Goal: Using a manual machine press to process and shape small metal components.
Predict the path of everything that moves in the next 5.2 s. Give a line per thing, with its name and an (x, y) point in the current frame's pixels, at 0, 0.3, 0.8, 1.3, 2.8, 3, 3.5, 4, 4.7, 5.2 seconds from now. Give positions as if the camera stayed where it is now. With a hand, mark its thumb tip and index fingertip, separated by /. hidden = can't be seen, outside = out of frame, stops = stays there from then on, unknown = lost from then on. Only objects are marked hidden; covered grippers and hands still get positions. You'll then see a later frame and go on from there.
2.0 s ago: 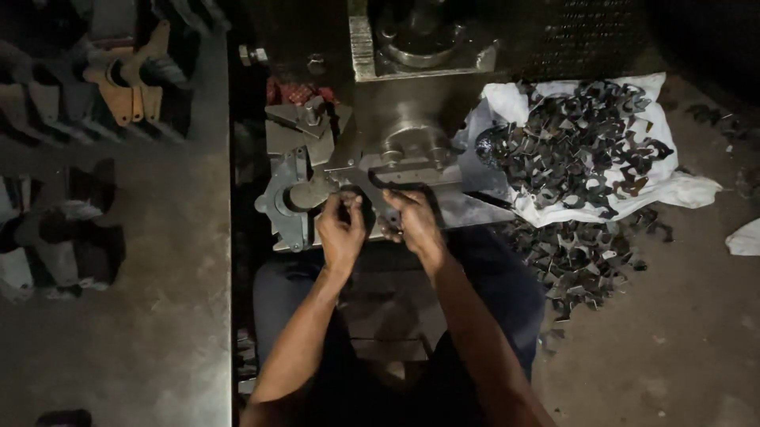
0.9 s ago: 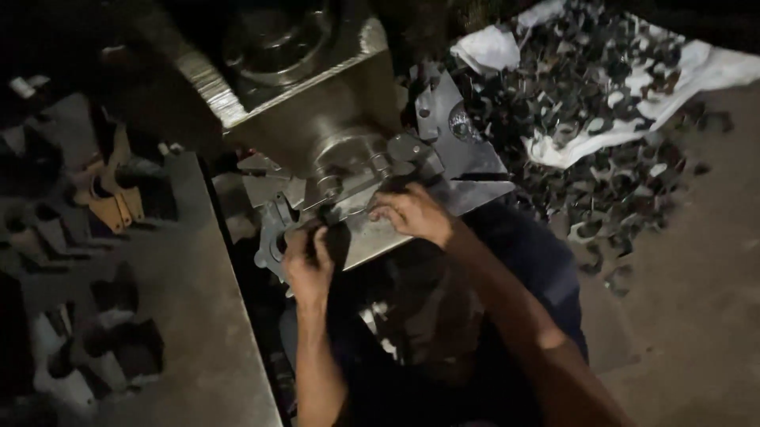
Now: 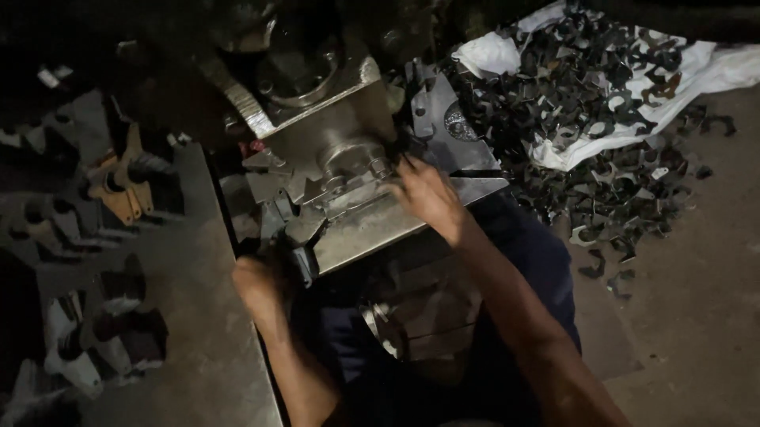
blue-grey notched metal plate: (280, 234) (294, 235) (360, 204) (360, 210) (408, 161) (409, 159) (405, 163) hidden hidden hidden
blue-grey notched metal plate: hidden hidden (278, 234) (278, 234) (289, 236) (287, 223) (323, 238) (358, 201) (374, 188) (378, 187)
left hand: (274, 246)/(267, 255) (290, 246)/(285, 248) (336, 188)/(339, 207) (340, 218)/(335, 219) (280, 235)/(265, 237) (281, 230)/(265, 236) (310, 233)/(309, 243) (339, 187)/(342, 199) (348, 215)/(336, 209) (330, 198)/(334, 198)
right hand: (391, 187)/(396, 153) (417, 173)/(410, 164) (377, 216)/(374, 225) (382, 199)/(384, 220) (394, 208)/(386, 200) (391, 195)/(383, 175) (404, 178)/(397, 167) (389, 199)/(387, 207) (395, 167)/(390, 187) (406, 179)/(401, 185)

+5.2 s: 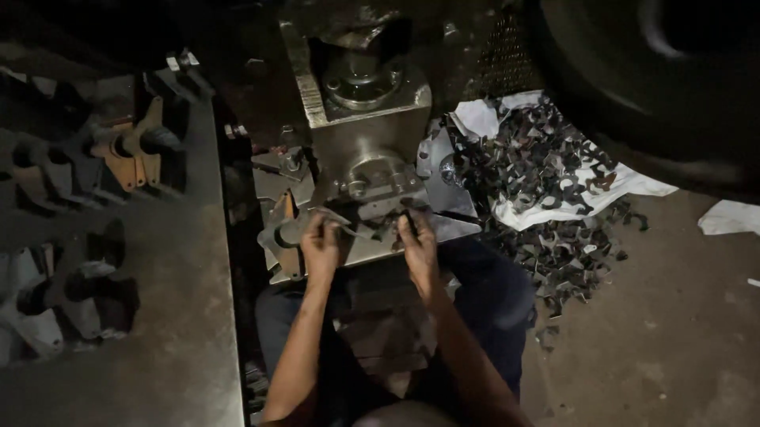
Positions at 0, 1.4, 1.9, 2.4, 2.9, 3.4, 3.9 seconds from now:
blue-grey notched metal plate: (380, 219) (404, 201) (396, 199) hidden hidden hidden hidden
rust-streaked brown notched metal plate: (272, 236) (289, 239) (268, 235) (331, 234) (332, 230) (366, 220) (413, 200)
left hand: (335, 222)/(339, 222) (280, 243)/(263, 256) (262, 233)/(262, 245) (325, 213)/(326, 230) (334, 263)/(328, 262) (341, 228)/(340, 215) (351, 250)/(356, 244)
right hand: (409, 218)/(402, 222) (386, 230)/(387, 218) (406, 207)/(402, 197) (355, 241)/(349, 253) (358, 230)/(355, 244) (398, 224)/(386, 220) (375, 235)/(369, 231)

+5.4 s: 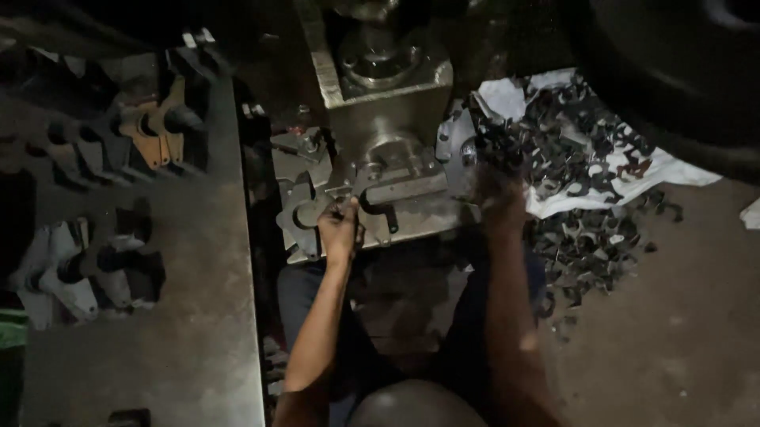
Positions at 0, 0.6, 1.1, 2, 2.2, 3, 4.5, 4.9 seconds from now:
grey notched metal plate: (360, 206) (372, 198) (394, 190) (431, 174) (431, 178) hidden hidden hidden
grey notched metal plate: (290, 219) (290, 219) (290, 219) (320, 197) (317, 202) (363, 210) (413, 167) (417, 165)
left hand: (357, 201)/(352, 213) (361, 222)/(356, 224) (372, 207)/(372, 181) (324, 214)/(307, 204) (312, 208)/(294, 226) (348, 215)/(341, 222) unknown
right hand: (476, 188)/(469, 179) (390, 214)/(387, 220) (423, 190)/(411, 197) (415, 205)/(407, 194) (414, 199)/(424, 168) (449, 208)/(446, 196) (395, 181)/(379, 178) (379, 204)/(375, 173)

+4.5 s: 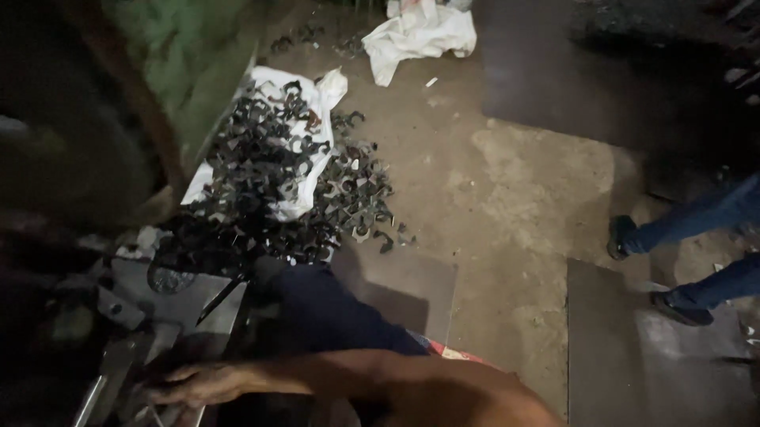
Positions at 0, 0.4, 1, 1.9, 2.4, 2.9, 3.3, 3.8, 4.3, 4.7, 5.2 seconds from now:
grey notched metal plate: (152, 368) (152, 363) (153, 356) (144, 347) (184, 230) hidden hidden hidden hidden hidden hidden
grey notched metal plate with brown tip: hidden hidden outside outside outside outside outside outside (145, 422) (163, 391) (150, 345)
right hand: (157, 395)/(150, 403) outside/(132, 419) (195, 394)/(172, 390) (170, 360)/(141, 357) (212, 224)/(189, 235) (202, 425)/outside outside (158, 420)/(176, 426) (153, 388)/(168, 418) (178, 375)/(162, 383) (179, 390)/(154, 388)

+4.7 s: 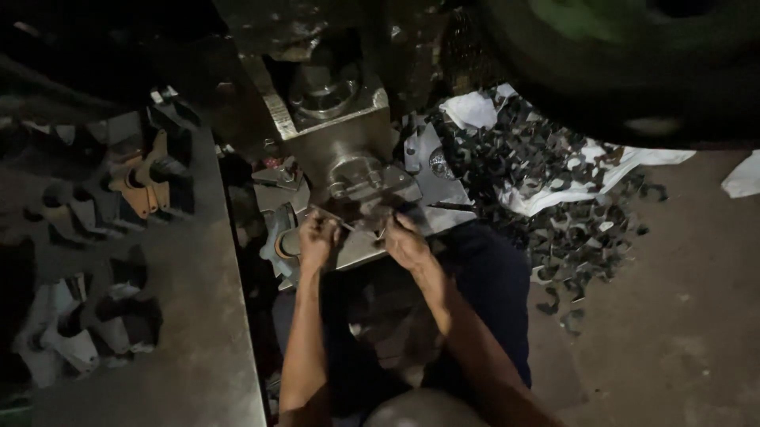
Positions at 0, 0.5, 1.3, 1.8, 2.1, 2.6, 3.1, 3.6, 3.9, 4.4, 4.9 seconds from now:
grey notched metal plate with brown tip: (368, 215) (391, 184) (391, 185) hidden hidden hidden hidden hidden hidden hidden hidden
blue-grey notched metal plate: (272, 248) (272, 248) (277, 242) (332, 230) (343, 225) (353, 222) (356, 236) (393, 187) (393, 191) (397, 195) (380, 183)
left hand: (334, 221)/(332, 224) (324, 242)/(320, 238) (280, 247)/(267, 247) (324, 221)/(325, 235) (329, 211)/(328, 225) (341, 227)/(328, 209) (345, 228)/(346, 224) (352, 252)/(356, 242) (354, 252)/(355, 244) (347, 253)/(348, 245) (262, 256)/(254, 265)
right hand: (390, 216)/(379, 211) (377, 224)/(370, 208) (388, 201)/(382, 191) (383, 230)/(372, 229) (354, 228)/(352, 234) (386, 219)/(366, 235) (371, 242)/(365, 243) (373, 231)/(365, 222) (376, 229)/(368, 216) (376, 229)/(375, 207) (388, 204)/(375, 187)

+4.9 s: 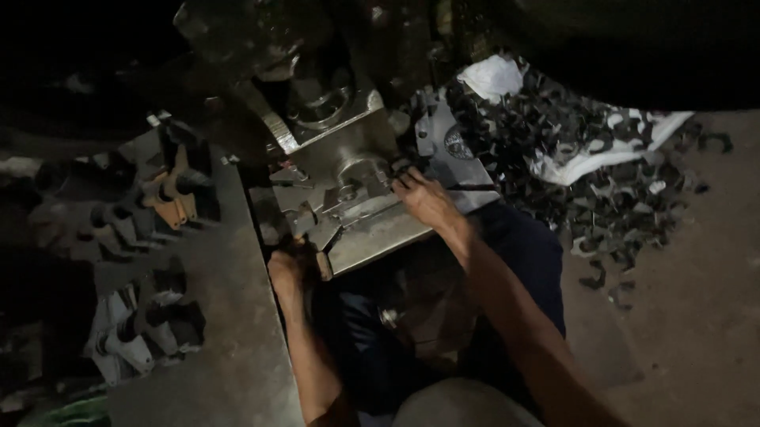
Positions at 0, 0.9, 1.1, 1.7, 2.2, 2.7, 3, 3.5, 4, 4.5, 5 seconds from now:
rusty orange notched metal plate: (304, 246) (360, 215) (358, 208) (370, 199) (386, 207) (412, 181) (407, 182) (406, 175) hidden hidden hidden
rusty orange notched metal plate: hidden (297, 247) (297, 247) (297, 247) (297, 247) (314, 229) (310, 239) (299, 238) (303, 239) (295, 226) (360, 227)
left hand: (295, 248)/(288, 256) (350, 218)/(357, 233) (354, 230)/(355, 237) (358, 211)/(346, 198) (371, 225)/(373, 219) (322, 244)/(298, 236) (311, 243)/(300, 261) (294, 251)/(291, 262) (298, 248)/(290, 256) (281, 240)/(283, 247) (344, 227)/(350, 232)
right hand: (413, 192)/(399, 176) (377, 222)/(377, 238) (375, 217)/(374, 233) (399, 200)/(388, 210) (395, 227)/(390, 226) (408, 213)/(400, 203) (403, 209)/(398, 198) (407, 197)/(400, 181) (464, 178)/(437, 190) (404, 213)/(397, 221) (369, 241)/(368, 254)

